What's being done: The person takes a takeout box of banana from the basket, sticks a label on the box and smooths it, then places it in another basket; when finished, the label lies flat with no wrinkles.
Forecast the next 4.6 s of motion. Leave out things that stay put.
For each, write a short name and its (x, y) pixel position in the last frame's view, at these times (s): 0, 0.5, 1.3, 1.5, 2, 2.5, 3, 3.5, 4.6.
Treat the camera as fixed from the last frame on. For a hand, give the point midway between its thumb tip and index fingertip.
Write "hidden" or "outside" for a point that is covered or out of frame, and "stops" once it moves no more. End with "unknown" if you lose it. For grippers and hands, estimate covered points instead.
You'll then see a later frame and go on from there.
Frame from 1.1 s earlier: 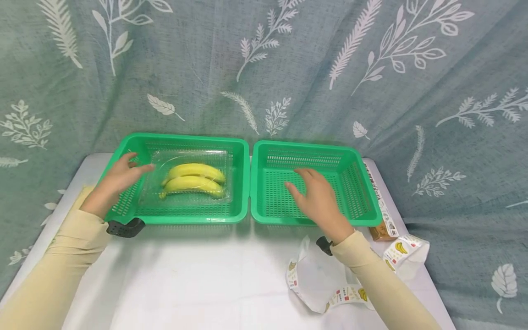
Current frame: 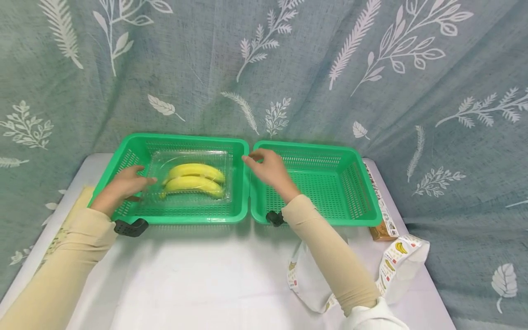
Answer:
clear plastic box of bananas: (191, 180) (191, 180) (189, 179) (188, 179) (188, 180) (187, 180) (187, 174) (189, 170) (209, 200)
left hand: (140, 172) (142, 174) (141, 175) (139, 175) (138, 176) (138, 175) (137, 170) (138, 164) (147, 187)
right hand: (235, 157) (219, 147) (215, 160) (215, 163) (215, 164) (214, 164) (215, 160) (221, 154) (251, 183)

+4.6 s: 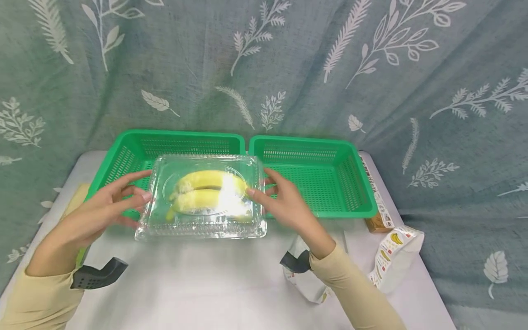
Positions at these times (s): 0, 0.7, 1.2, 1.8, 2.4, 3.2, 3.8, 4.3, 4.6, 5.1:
clear plastic box of bananas: (205, 195) (225, 232) (227, 262) (238, 264) (238, 260) (240, 253) (241, 254) (234, 252) stops
white banana sticker label: hidden hidden hidden hidden hidden hidden hidden hidden (294, 266) (299, 256)
left hand: (142, 184) (160, 219) (168, 245) (179, 248) (182, 239) (184, 236) (183, 236) (181, 236) (177, 237) (165, 233)
right hand: (246, 178) (266, 219) (267, 244) (269, 248) (270, 242) (271, 237) (290, 238) (284, 253) (286, 255) (293, 251)

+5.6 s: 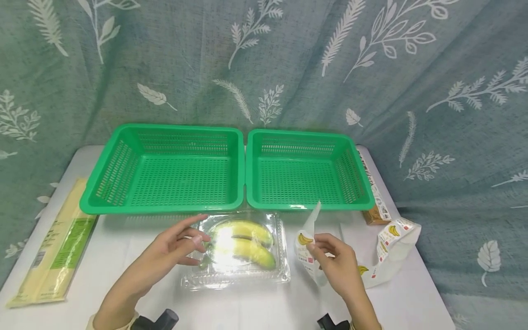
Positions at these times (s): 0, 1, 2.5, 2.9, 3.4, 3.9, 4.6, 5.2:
long white strip of banana labels: (380, 256) (365, 237) (364, 237) (364, 237) (363, 236) stops
white banana sticker label: (305, 247) (272, 263) (267, 273) (266, 278) (259, 282) (255, 279) (263, 278) (288, 282)
left hand: (196, 226) (248, 255) (247, 258) (248, 259) (246, 253) (243, 249) (243, 246) (250, 244)
right hand: (299, 242) (266, 257) (251, 259) (254, 262) (251, 265) (250, 274) (264, 276) (287, 261)

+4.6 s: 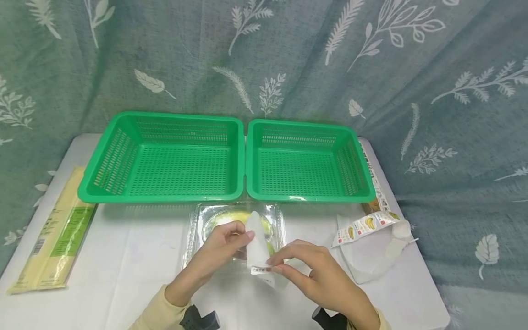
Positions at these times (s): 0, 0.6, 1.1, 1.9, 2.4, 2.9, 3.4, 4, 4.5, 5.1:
long white strip of banana labels: (363, 227) (365, 226) (371, 220) (373, 220) (372, 220) (371, 220) (370, 221) (365, 223) (360, 223) (360, 223)
white banana sticker label: (262, 270) (288, 274) (314, 249) (318, 250) (311, 248) (309, 248) (296, 249) (287, 248) (266, 249) (249, 242)
left hand: (243, 238) (249, 236) (282, 248) (281, 227) (242, 232) (288, 273) (293, 275) (274, 290) (239, 237) (235, 236)
right hand: (264, 268) (287, 254) (318, 236) (321, 236) (314, 235) (312, 233) (296, 233) (280, 232) (256, 235) (236, 229)

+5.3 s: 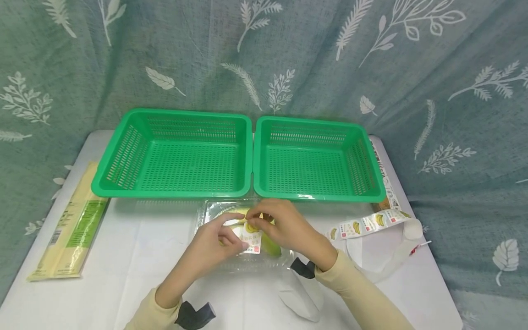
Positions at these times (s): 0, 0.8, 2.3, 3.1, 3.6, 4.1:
white banana sticker label: (252, 237) (239, 228) stops
left hand: (237, 231) (225, 222) (221, 218) stops
right hand: (239, 221) (227, 211) (229, 212) stops

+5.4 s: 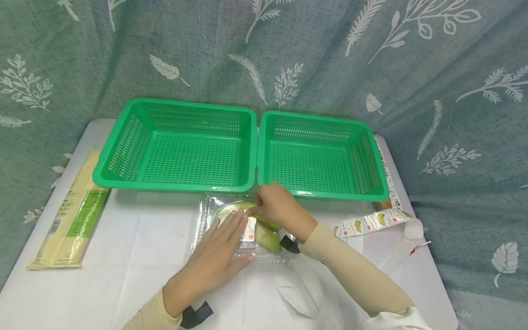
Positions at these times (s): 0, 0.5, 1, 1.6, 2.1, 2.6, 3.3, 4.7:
left hand: (239, 236) (237, 241) (237, 242) (235, 243) (234, 243) (230, 246) (196, 217) (191, 224)
right hand: (244, 213) (248, 220) (247, 235) (243, 238) (241, 253) (244, 258) (267, 227) (273, 229)

